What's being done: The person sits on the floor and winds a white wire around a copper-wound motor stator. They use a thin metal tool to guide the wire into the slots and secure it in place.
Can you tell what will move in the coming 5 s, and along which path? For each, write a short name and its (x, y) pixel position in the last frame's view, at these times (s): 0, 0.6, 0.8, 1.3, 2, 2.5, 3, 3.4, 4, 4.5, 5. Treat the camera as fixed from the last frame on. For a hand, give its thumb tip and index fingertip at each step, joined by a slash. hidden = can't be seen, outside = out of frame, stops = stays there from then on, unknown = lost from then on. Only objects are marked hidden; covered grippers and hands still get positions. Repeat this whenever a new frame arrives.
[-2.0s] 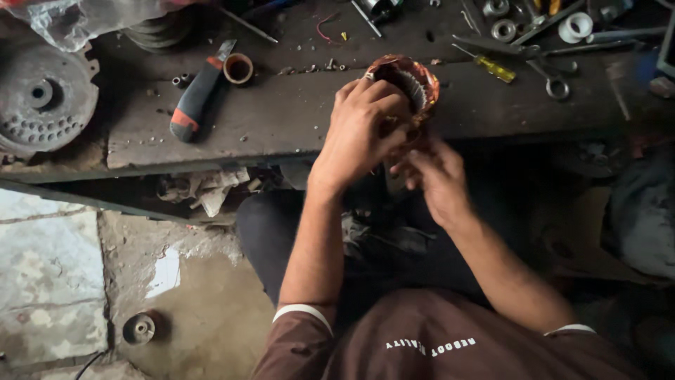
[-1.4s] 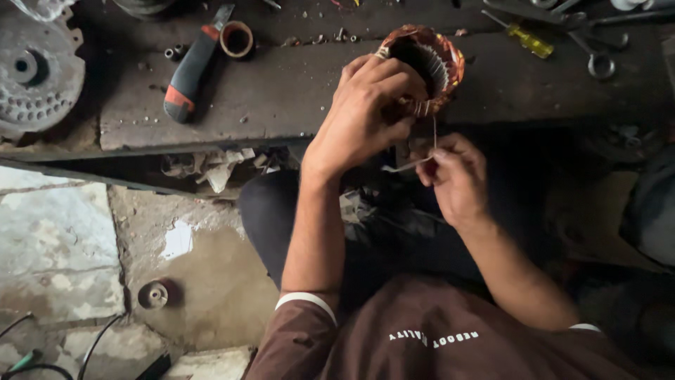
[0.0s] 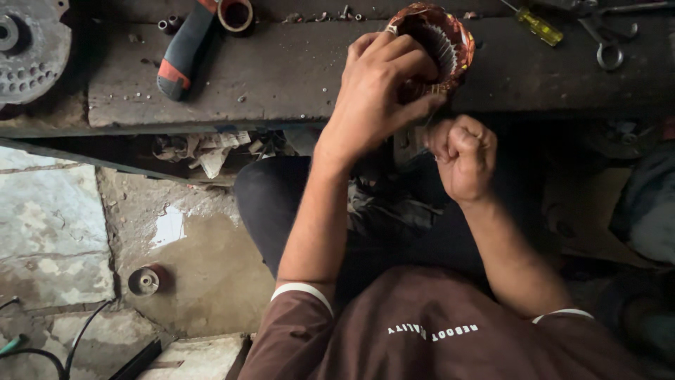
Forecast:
copper-wound motor stator: (430, 51) (423, 53) (422, 46) (424, 50) (427, 46) (427, 46) (428, 49) (424, 45) (408, 43) (424, 43) (432, 50)
white binding wire: (426, 132) (433, 121) (435, 118) (435, 115) (552, 163) (508, 88) (490, 11) (481, 14) (407, 20) (346, 17) (354, 90)
left hand: (437, 102)/(428, 79) (412, 105)/(392, 11) (412, 107)/outside (424, 96)/outside (537, 174)/(528, 153) (487, 77)/(470, 76) (420, 36)/(420, 17) (474, 99)/(456, 83) (473, 77)/(468, 63) (478, 77)/(477, 57) (445, 57)/(442, 43)
right hand: (455, 132)/(457, 155) (461, 143)/(464, 167) (467, 142)/(468, 165) (468, 125)/(469, 149) (648, 175)/(618, 195) (591, 153)/(569, 163) outside/(671, 70) (633, 16)/(600, 33) (504, 36)/(489, 33) (490, 37)/(504, 21) (493, 41)/(499, 32)

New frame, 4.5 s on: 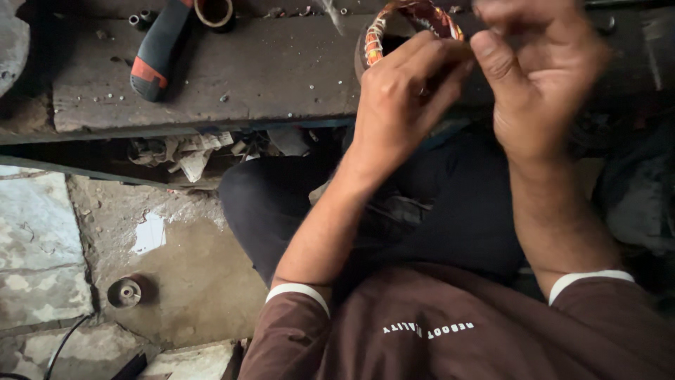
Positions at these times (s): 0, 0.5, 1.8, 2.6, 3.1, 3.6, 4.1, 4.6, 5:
copper-wound motor stator: (411, 40) (420, 47) (408, 59) (404, 56) (407, 65) (412, 65) (412, 62) (418, 59) (423, 62)
white binding wire: (332, 15) (343, 88) (370, 62) (450, 42) (408, 46) (325, 85) (324, 91) (317, 88) (374, 45)
thin metal lacing needle: (491, 0) (494, 4) (422, 77) (415, 76) hidden hidden hidden hidden (418, 82)
left hand: (466, 73)/(465, 53) (433, 53)/(430, 40) (417, 75)/(411, 19) (407, 56)/(407, 28) (400, 64)/(379, 8) (433, 72)/outside (422, 87)/(411, 69) (393, 87)/(390, 66) (421, 59)/(414, 51)
right hand: (478, 33)/(491, 16) (478, 38)/(484, 29) (433, 67)/(423, 59) (427, 69)/(418, 60) (430, 78)/(421, 72) (437, 81)/(428, 75) (431, 77)/(430, 72) (431, 74)/(429, 70) (430, 74)/(417, 64)

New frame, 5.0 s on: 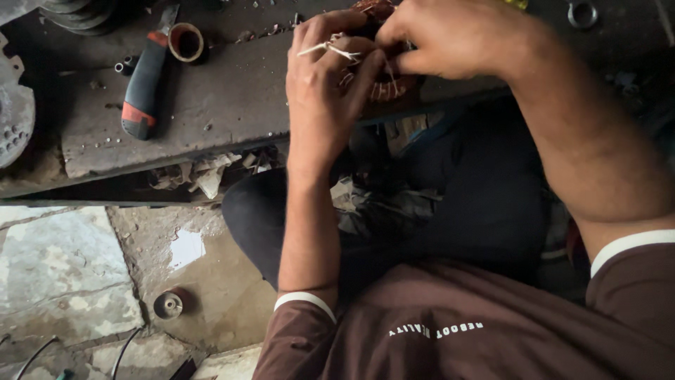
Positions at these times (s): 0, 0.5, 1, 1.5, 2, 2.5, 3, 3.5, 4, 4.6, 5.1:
copper-wound motor stator: (382, 55) (377, 60) (377, 73) (374, 75) (377, 82) (380, 79) (377, 79) (387, 79) (395, 79) (372, 91) (372, 91)
white binding wire: (327, 47) (311, 74) (340, 63) (339, 64) (349, 76) (327, 73) (305, 71) hidden hidden (316, 66) (336, 70)
left hand: (378, 52)/(369, 46) (385, 80)/(354, 26) (369, 81)/(350, 29) (370, 79)/(352, 37) (384, 63)/(376, 49) (375, 55)/(367, 42) (375, 56)/(361, 42) (387, 66)/(377, 42) (391, 59)/(387, 41) (368, 71)/(340, 36) (368, 80)/(342, 53)
right hand: (400, 62)/(386, 53) (400, 68)/(391, 62) (392, 63)/(387, 60) (392, 59)/(387, 54) (398, 59)/(388, 50) (399, 48)/(394, 39) (404, 56)/(400, 50) (412, 39)/(418, 37) (418, 24)/(419, 31) (414, 54)/(414, 54) (408, 65)/(398, 63)

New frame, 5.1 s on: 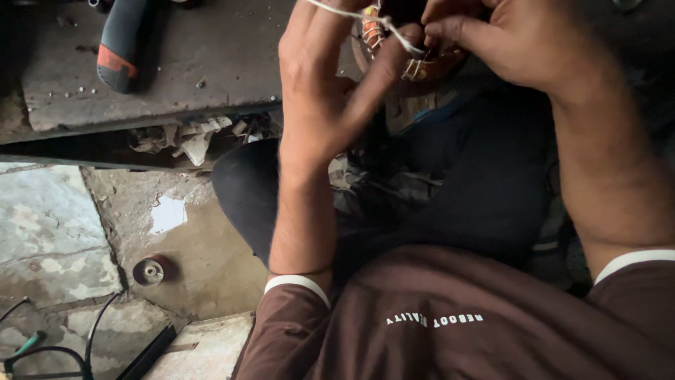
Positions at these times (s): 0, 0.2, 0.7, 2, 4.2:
copper-wound motor stator: (409, 40) (409, 40) (409, 40) (409, 40) (406, 56)
white binding wire: (369, 18) (376, 42) (379, 56) (344, 46) (403, 31)
left hand: (403, 35)/outside (405, 62)/(397, 11) (407, 74)/(407, 18) (398, 48)/(388, 37) (411, 29)/(388, 14)
right hand: (439, 28)/(428, 26) (433, 31)/(424, 30) (431, 31)/(428, 32) (415, 36)/(413, 33) (430, 44)/(433, 25)

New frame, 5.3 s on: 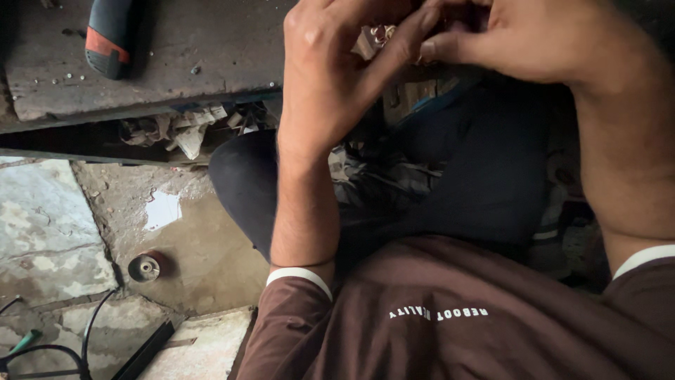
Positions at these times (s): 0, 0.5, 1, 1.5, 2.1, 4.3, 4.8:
copper-wound motor stator: (403, 34) (400, 20) outside outside (433, 3) outside outside
white binding wire: hidden (473, 13) outside (432, 41) (421, 87) (405, 77) (416, 91)
left hand: (424, 21)/(408, 2) (439, 18)/outside (427, 8)/outside (528, 1)/outside outside (429, 43)/outside (424, 69)/outside
right hand: (430, 46)/(442, 41) (430, 24)/(434, 10) (401, 69)/(410, 64) (424, 136)/(433, 126) (436, 183)/(434, 167) (413, 95)/(417, 82) (401, 129)/(397, 129)

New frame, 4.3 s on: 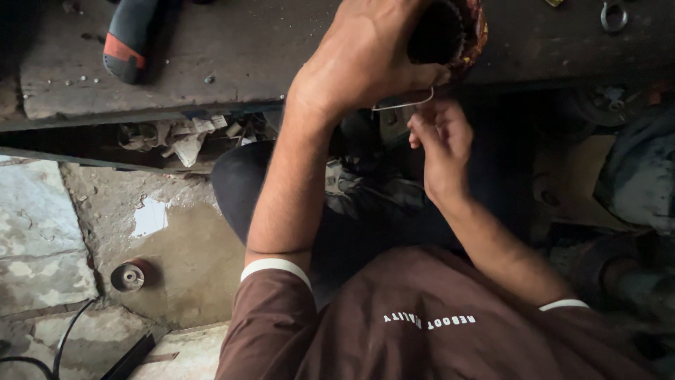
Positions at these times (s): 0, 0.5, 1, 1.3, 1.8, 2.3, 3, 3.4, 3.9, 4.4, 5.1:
copper-wound motor stator: (437, 34) (438, 36) (434, 37) (434, 34) (429, 35) (427, 26) (418, 35) stops
white binding wire: (413, 102) (424, 116) (421, 113) (424, 118) (416, 114) (420, 122) (442, 93) (456, 92) (450, 91) (445, 116) (489, 183)
thin metal lacing needle: hidden hidden hidden (414, 205) hidden hidden hidden hidden hidden hidden (521, 173)
left hand: (436, 74)/outside (430, 97)/(451, 3) (412, 95)/outside (412, 96)/outside (431, 82)/outside (453, 79)/outside (520, 165)/(529, 153) (561, 165)/(564, 146) (575, 166)/(605, 118) (591, 171)/(591, 157) (550, 135)/(573, 112)
right hand: (415, 119)/(419, 108) (403, 149)/(399, 149) (444, 123)/(443, 154) (454, 128)/(453, 155) (444, 118)/(444, 145) (470, 159)/(442, 165) (554, 191)/(538, 207) outside/(666, 222) outside/(645, 167) (584, 215)/(559, 214) (542, 218)/(527, 206)

